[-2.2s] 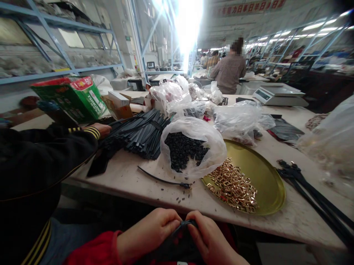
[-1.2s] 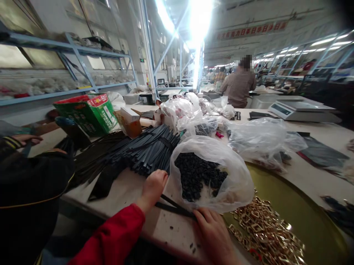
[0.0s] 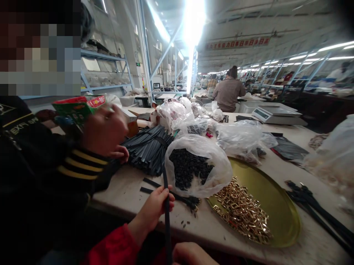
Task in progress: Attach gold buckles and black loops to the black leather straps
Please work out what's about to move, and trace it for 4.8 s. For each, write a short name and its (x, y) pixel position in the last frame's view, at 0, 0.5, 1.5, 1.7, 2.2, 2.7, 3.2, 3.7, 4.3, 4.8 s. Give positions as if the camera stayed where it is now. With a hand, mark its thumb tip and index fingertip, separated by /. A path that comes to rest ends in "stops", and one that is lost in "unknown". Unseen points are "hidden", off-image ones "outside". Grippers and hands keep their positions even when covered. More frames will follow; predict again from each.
black leather strap: (167, 217) (175, 209) (187, 221) (186, 222) (186, 225) (189, 228) (190, 228) (192, 231) (193, 227) (187, 222)
small black loop: hidden hidden (204, 214) (202, 215) (200, 218) (202, 220) (200, 220) (197, 224) (190, 226) hidden
left hand: (170, 187)/(172, 188) (180, 205)/(185, 207) (187, 217)/(182, 229) (185, 220)/(181, 231) (185, 223)/(183, 233) (187, 231)/(191, 236) (187, 229)/(188, 238) (187, 236)/(189, 246) (193, 230)/(194, 219) (185, 225)/(189, 231)
right hand: (175, 259)/(176, 264) (193, 182)/(191, 183) (204, 211)/(204, 210) (204, 216)/(202, 211) (203, 218)/(200, 214) (199, 219)/(201, 217) (198, 220)/(199, 217) (198, 226)/(198, 221) (196, 228)/(195, 228) (222, 194)/(219, 193)

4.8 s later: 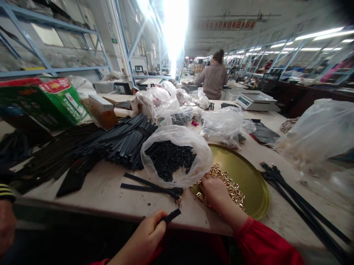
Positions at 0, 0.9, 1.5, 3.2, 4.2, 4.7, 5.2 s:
black leather strap: (168, 219) (173, 213) (160, 209) (148, 220) (157, 212) (162, 225) (155, 227)
gold buckle: hidden (178, 218) (168, 208) hidden (180, 202) (163, 224) (157, 226)
left hand: (166, 222)/(170, 228) (180, 214)/(176, 225) (168, 208)/(169, 211) (153, 228)/(159, 227) (159, 217)/(161, 221) (161, 231)/(165, 243) (154, 234)/(157, 238)
right hand: (205, 183)/(202, 182) (184, 221)/(177, 226) (168, 209)/(169, 207) (155, 232)/(153, 228) (181, 204)/(181, 202) (165, 226)/(167, 222) (157, 228)/(161, 222)

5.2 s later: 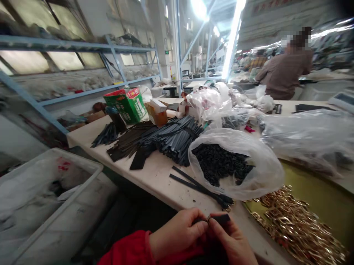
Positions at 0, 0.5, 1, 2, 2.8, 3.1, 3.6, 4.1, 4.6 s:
black leather strap: (207, 219) (208, 223) (216, 230) (212, 197) (215, 209) (219, 217) (218, 218) (221, 226) (225, 240)
gold buckle: (209, 219) (208, 221) (219, 229) hidden hidden hidden (223, 216) hidden hidden
small black loop: hidden hidden hidden hidden (227, 206) (225, 217) (229, 223) (229, 227) hidden
left hand: (208, 225)/(209, 230) (208, 230)/(209, 229) (218, 232)/(213, 236) (217, 198)/(218, 203) (219, 211)/(222, 220) (221, 221)/(225, 223) (223, 217)/(218, 219) (228, 232)/(228, 230) (223, 244)/(229, 237)
right hand: (210, 221)/(210, 218) (210, 229)/(210, 223) (225, 233)/(221, 234) (229, 172)/(225, 174) (231, 205)/(230, 212) (229, 215)/(225, 214) (233, 219)/(227, 218) (235, 219)/(240, 231) (230, 238)/(227, 241)

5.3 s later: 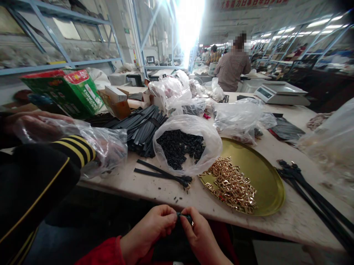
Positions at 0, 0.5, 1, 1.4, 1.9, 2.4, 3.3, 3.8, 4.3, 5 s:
black leather strap: (181, 216) (180, 216) (181, 220) (180, 225) (178, 229) (160, 178) (159, 186) stops
black leather strap: hidden hidden hidden hidden hidden hidden (171, 182) (175, 212) (175, 191) (176, 172)
left hand: (180, 217)/(175, 220) (178, 218)/(177, 223) (180, 224)/(178, 228) (177, 229)/(178, 237) (178, 234)/(178, 242) (167, 179)/(167, 177) (178, 204)/(183, 205) (174, 214)/(179, 219) (176, 202)/(181, 202) (177, 131)/(182, 140)
right hand: (181, 216)/(182, 221) (180, 216)/(179, 220) (181, 218)/(181, 226) (183, 224)/(181, 227) (182, 229)/(175, 222) (183, 187)/(178, 179) (178, 193)/(179, 201) (191, 178)/(187, 182) (190, 144)/(191, 142) (183, 134)/(185, 132)

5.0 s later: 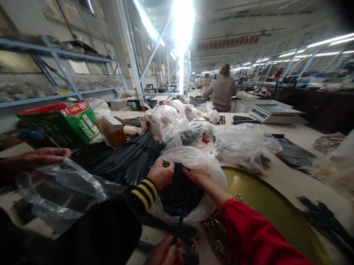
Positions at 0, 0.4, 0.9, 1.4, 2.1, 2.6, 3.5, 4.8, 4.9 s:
black leather strap: (176, 236) (164, 245) outside outside outside outside outside outside outside
left hand: (176, 170)/(182, 182) (167, 249)/(170, 253) outside outside outside (88, 258)/(86, 255) outside outside outside
right hand: (183, 168)/(186, 164) (193, 184)/(189, 182) (183, 192)/(181, 193) (180, 195)/(181, 188) (210, 262)/(211, 262) unknown

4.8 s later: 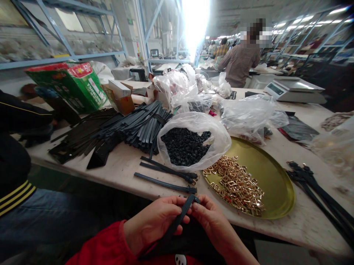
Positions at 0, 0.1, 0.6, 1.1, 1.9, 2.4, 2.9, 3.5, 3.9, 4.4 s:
black leather strap: (175, 225) (175, 224) (181, 224) (184, 211) (186, 199) (186, 194) (179, 201) stops
gold buckle: hidden hidden hidden hidden (214, 183) (212, 185) (194, 208) (188, 205) (188, 205) (189, 211)
small black loop: (197, 201) (197, 201) (196, 199) (191, 205) hidden hidden hidden hidden hidden hidden
left hand: (185, 214)/(192, 207) (186, 214)/(193, 207) (191, 217)/(195, 210) (188, 209)/(187, 219) (188, 200)/(188, 210) (191, 196)/(191, 203) (189, 205)/(190, 204) (189, 204)/(186, 206) (190, 206)/(187, 206) (191, 203)/(188, 210)
right hand: (193, 205)/(197, 204) (193, 204)/(197, 207) (198, 197)/(198, 195) (195, 204)/(194, 203) (215, 189)/(213, 189) (212, 188)/(212, 191) (190, 208)/(194, 209) (190, 205)/(189, 204) (186, 206)/(191, 209) (193, 205)/(189, 213)

